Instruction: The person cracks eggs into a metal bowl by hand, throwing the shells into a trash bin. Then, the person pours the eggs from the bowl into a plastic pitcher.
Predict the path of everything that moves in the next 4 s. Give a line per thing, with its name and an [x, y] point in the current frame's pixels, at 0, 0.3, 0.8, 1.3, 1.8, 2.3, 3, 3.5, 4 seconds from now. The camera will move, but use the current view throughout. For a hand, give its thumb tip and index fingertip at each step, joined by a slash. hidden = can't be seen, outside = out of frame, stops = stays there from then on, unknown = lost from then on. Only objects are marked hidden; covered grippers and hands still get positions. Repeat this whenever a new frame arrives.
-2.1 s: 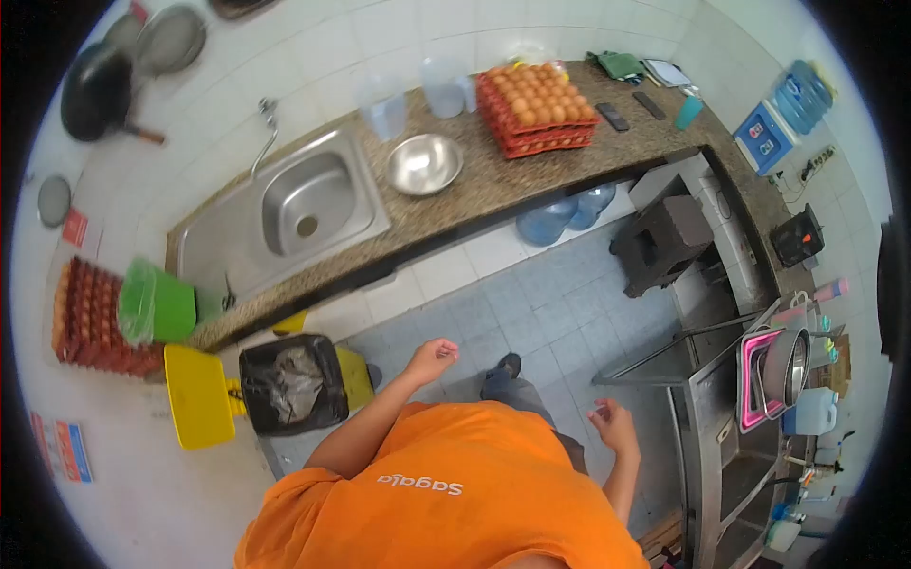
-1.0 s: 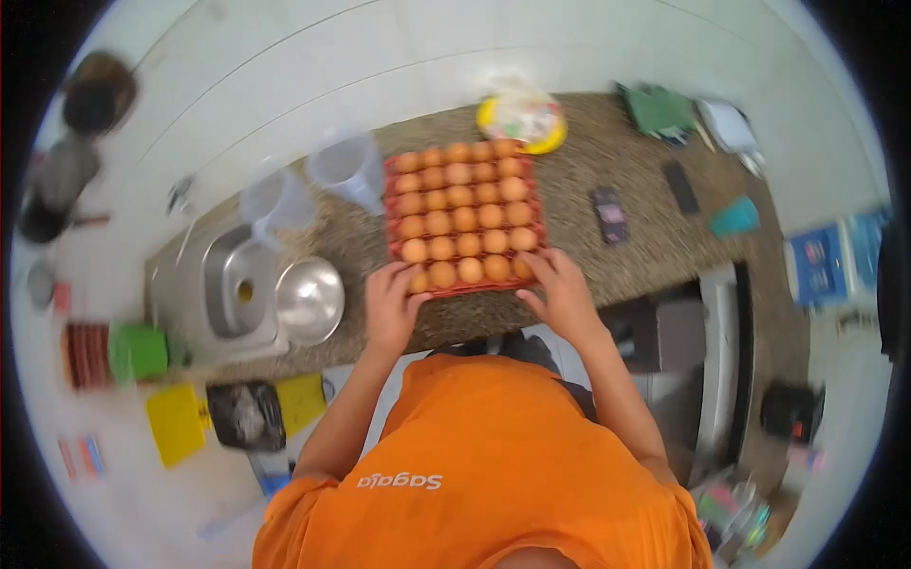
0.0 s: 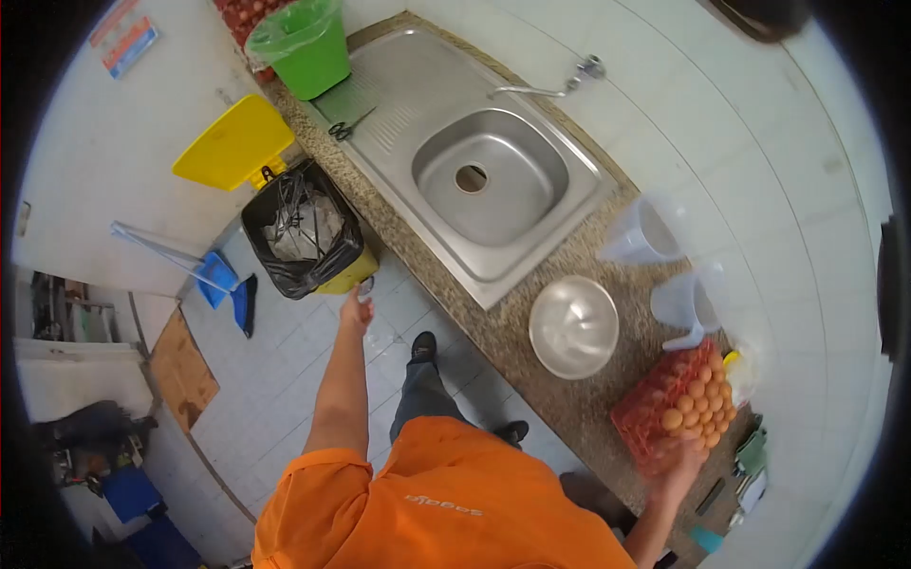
yellow trash bin with black liner: [306, 232] [301, 228] [309, 234] [339, 281] [416, 332] stops
brown egg: hidden hidden hidden hidden [566, 349] [577, 323] [577, 338] [524, 299] hidden
brown egg: hidden hidden hidden hidden [606, 368] [604, 344] [614, 358] [621, 369] hidden
left hand: [358, 284]/[362, 289] [330, 258]/[337, 266] [347, 269]/[347, 276] [393, 326]/[399, 334] [574, 346]/[578, 339] [593, 340]/[595, 320] [574, 342]/[597, 328] [536, 325]/[543, 286] [520, 337]/[519, 315]
right hand: [692, 438]/[680, 437] [586, 396]/[584, 400] [590, 367]/[588, 372] [591, 380]/[592, 382] [615, 389]/[643, 364] [612, 351]/[620, 329] [599, 356]/[606, 337] [627, 369]/[638, 356] [674, 436]/[691, 417]

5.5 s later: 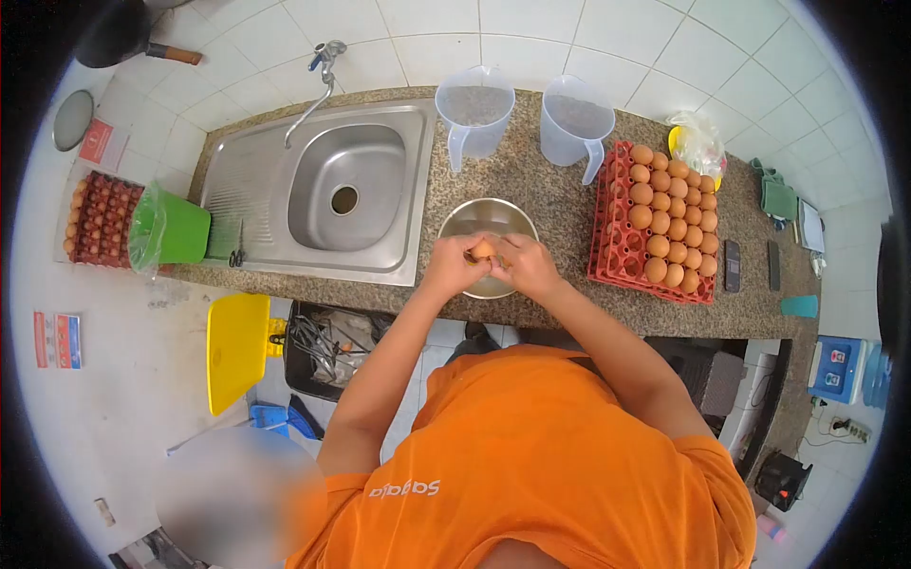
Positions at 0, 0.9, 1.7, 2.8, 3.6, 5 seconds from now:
brown egg: [483, 249] hidden [319, 332] hidden hidden hidden
brown egg: [655, 270] [655, 270] [655, 270] [655, 270] hidden [498, 234]
left hand: [490, 262]/[489, 235] [488, 249]/[489, 238] [287, 349]/[301, 323] unknown

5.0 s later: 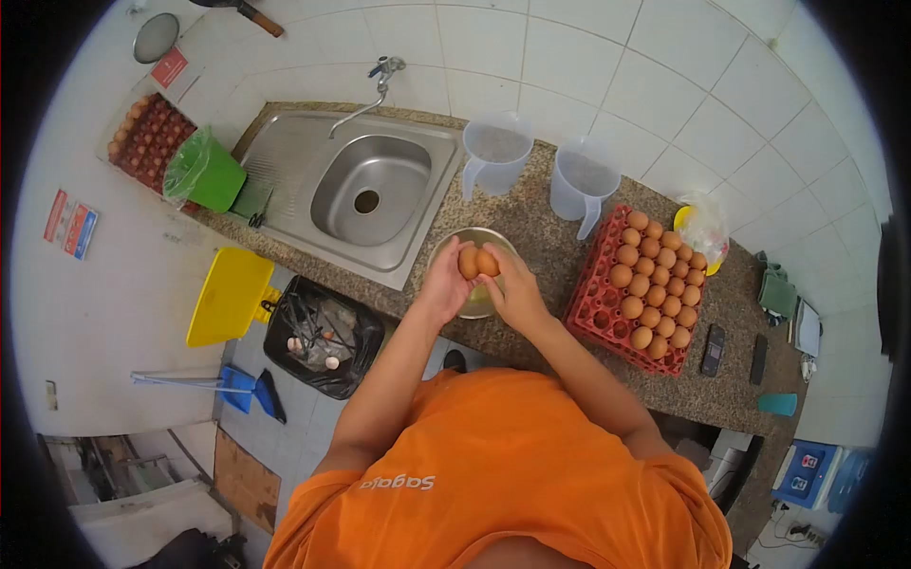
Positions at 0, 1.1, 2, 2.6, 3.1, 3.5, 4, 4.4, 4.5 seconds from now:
brown egg: [468, 262] [514, 267] [486, 275] [468, 280] [461, 265] [458, 266] [340, 317] [382, 298] [409, 281]
brown egg: [621, 276] [621, 276] [587, 283] [484, 261] [483, 266] [480, 269] [328, 296] hidden hidden
brown egg: [626, 255] [626, 255] [626, 255] [626, 255] [626, 255] [626, 255] [614, 246] [600, 236] [564, 234]
left hand: [454, 240]/[475, 242] [470, 275]/[474, 248] [493, 286]/[492, 264] [466, 260]/[478, 256] [477, 277]/[477, 258] [467, 272]/[471, 256] [325, 301]/[335, 287] [376, 292]/[381, 282] [407, 274]/[415, 265]
right hand: [486, 277]/[492, 247] [493, 266]/[500, 246] [594, 289]/[593, 271] [483, 269]/[487, 246] [485, 275]/[482, 258] [500, 276]/[491, 255] [585, 244]/[592, 221] [592, 241]/[605, 221] [557, 238]/[572, 220]

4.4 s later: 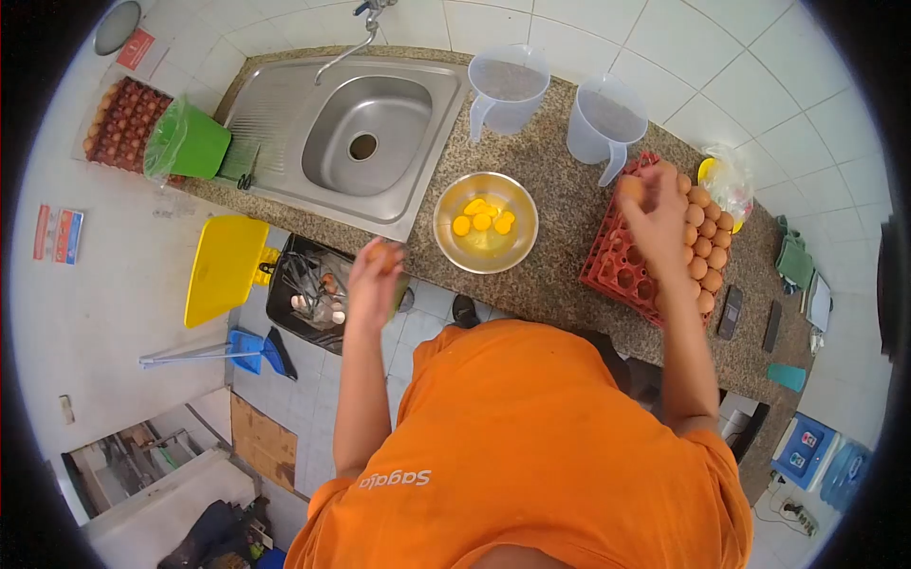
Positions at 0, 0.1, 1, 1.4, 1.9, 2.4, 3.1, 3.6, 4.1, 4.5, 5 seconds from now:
brown egg: [384, 257] [414, 238] hidden hidden hidden [523, 240] [469, 225] [468, 223] [470, 221] [451, 199] [400, 251]
brown egg: [631, 191] [593, 187] [481, 228] [499, 213] hidden hidden hidden hidden hidden hidden hidden
brown egg: [658, 189] [658, 189] [658, 189] [658, 189] [611, 209] [546, 238] [498, 219] [494, 215] [495, 218] [487, 198] [404, 221]
left hand: [377, 252]/[382, 240] [412, 231]/[419, 219] [484, 239]/[493, 218] [477, 229]/[492, 195] [338, 282]/[308, 254] [522, 231]/[528, 213] [489, 235]/[490, 202] [487, 227]/[483, 205] [487, 223]/[487, 201] [467, 209]/[473, 186] [398, 232]/[406, 217]
right hand: [623, 196]/[638, 174] [585, 192]/[602, 172] [494, 240]/[483, 217] [509, 225]/[509, 205] [660, 181]/[660, 177] [534, 253]/[533, 216] [510, 216]/[502, 207] [498, 231]/[498, 203] [502, 230]/[496, 203] [511, 214]/[504, 192] [474, 211]/[470, 195]

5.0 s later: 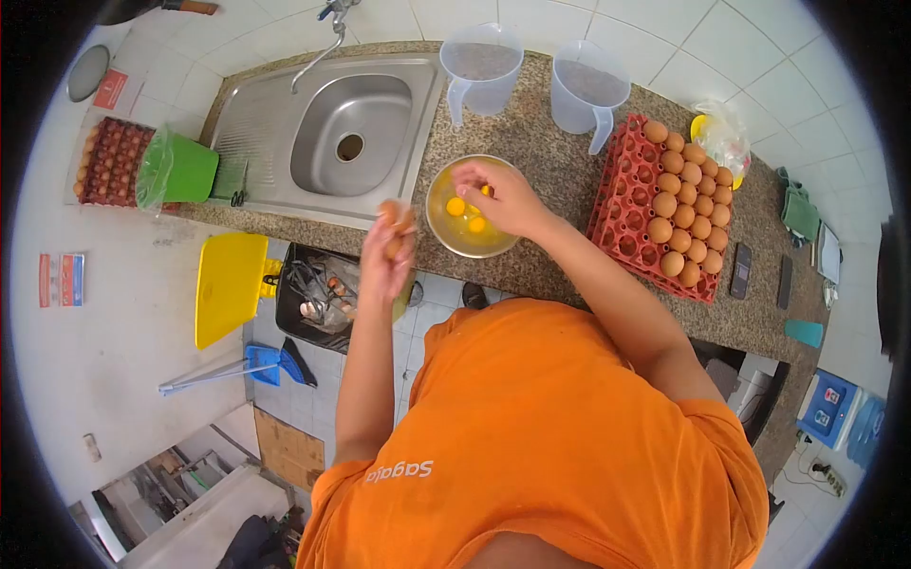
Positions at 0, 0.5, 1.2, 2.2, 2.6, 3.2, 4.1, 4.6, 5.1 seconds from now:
brown egg: [393, 245] hidden hidden [468, 201] [465, 204] [428, 191] [384, 248] [457, 203] [472, 196]
brown egg: [655, 131] [655, 131] [655, 131] [617, 126] [491, 196] [470, 174] hidden hidden hidden
brown egg: [659, 229] [659, 229] [659, 229] [659, 229] [659, 229] [659, 229] [651, 208] [499, 204] [497, 199]
left hand: [388, 226]/[395, 210] [319, 335]/[314, 340] [365, 305]/[364, 315] [451, 185]/[471, 177] [482, 204]/[473, 174] [453, 180]/[456, 163] [353, 236]/[383, 228] [468, 207]/[463, 185] [478, 206]/[494, 183]
right hand: [461, 195]/[456, 179] [467, 213]/[469, 213] [297, 270]/[286, 254] [612, 128]/[626, 122] [496, 194]/[490, 189] [483, 188]/[489, 163] [645, 217]/[654, 193] [502, 196]/[498, 184] [484, 209]/[477, 185]

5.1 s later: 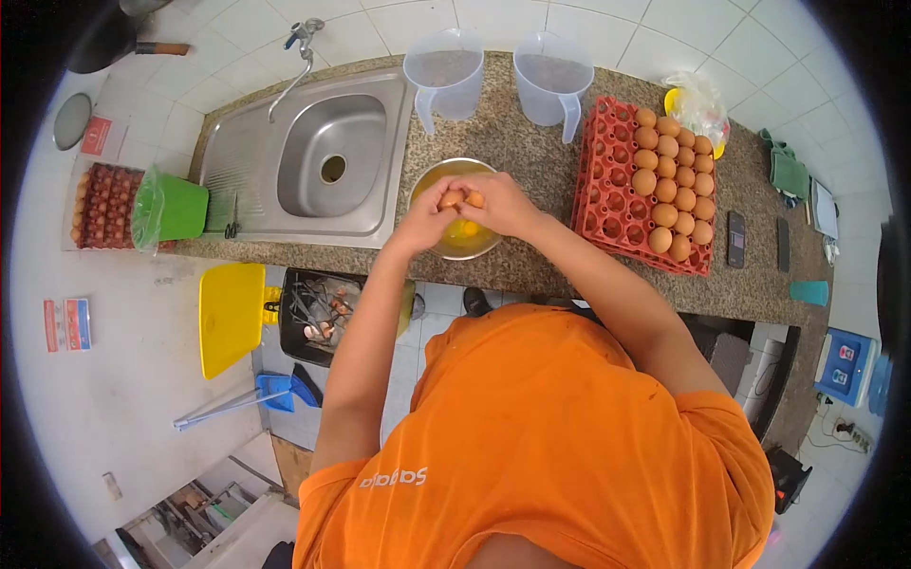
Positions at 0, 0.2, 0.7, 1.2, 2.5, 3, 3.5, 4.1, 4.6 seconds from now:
brown egg: [450, 199] [452, 191] [457, 189] [451, 170] [464, 205] [445, 216] [444, 217] [409, 240] [339, 311]
brown egg: [474, 199] [479, 190] [482, 184] [484, 172] hidden hidden hidden hidden hidden
brown egg: [643, 181] [643, 181] [643, 181] [643, 181] hidden [477, 213] [469, 210] [398, 216] hidden
left hand: [457, 209]/[469, 184] [458, 204]/[471, 179] [450, 199]/[471, 175] [455, 191]/[473, 146] [461, 204]/[464, 190] [462, 216]/[451, 197] [461, 222]/[460, 202] [391, 229]/[411, 209] [327, 303]/[332, 297]
right hand: [461, 210]/[452, 188] [465, 200]/[455, 177] [469, 192]/[458, 174] [463, 177]/[463, 158] [490, 210]/[494, 170] [482, 201]/[475, 191] [478, 223]/[469, 202] [458, 207]/[462, 171] [648, 157]/[652, 145]

